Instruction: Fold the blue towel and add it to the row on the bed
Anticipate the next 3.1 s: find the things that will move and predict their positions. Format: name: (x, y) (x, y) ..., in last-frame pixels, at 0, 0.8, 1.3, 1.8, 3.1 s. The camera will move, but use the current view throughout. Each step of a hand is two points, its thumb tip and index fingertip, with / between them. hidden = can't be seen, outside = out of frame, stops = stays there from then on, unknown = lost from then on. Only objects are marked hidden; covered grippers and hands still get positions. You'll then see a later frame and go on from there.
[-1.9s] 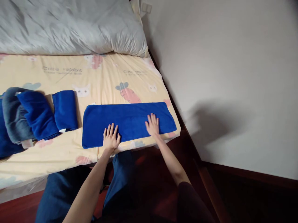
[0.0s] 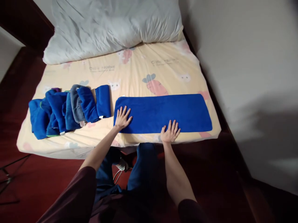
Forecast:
long blue towel: (162, 114) (160, 113) (158, 114) (153, 115) (161, 114)
left hand: (132, 117)/(130, 109) (124, 127)/(121, 119) (123, 132)/(121, 124) (123, 133)/(122, 124) (125, 133)/(124, 125)
right hand: (166, 127)/(171, 120) (167, 127)/(171, 120) (167, 127)/(171, 120) (167, 127)/(171, 121) (161, 131)/(162, 126)

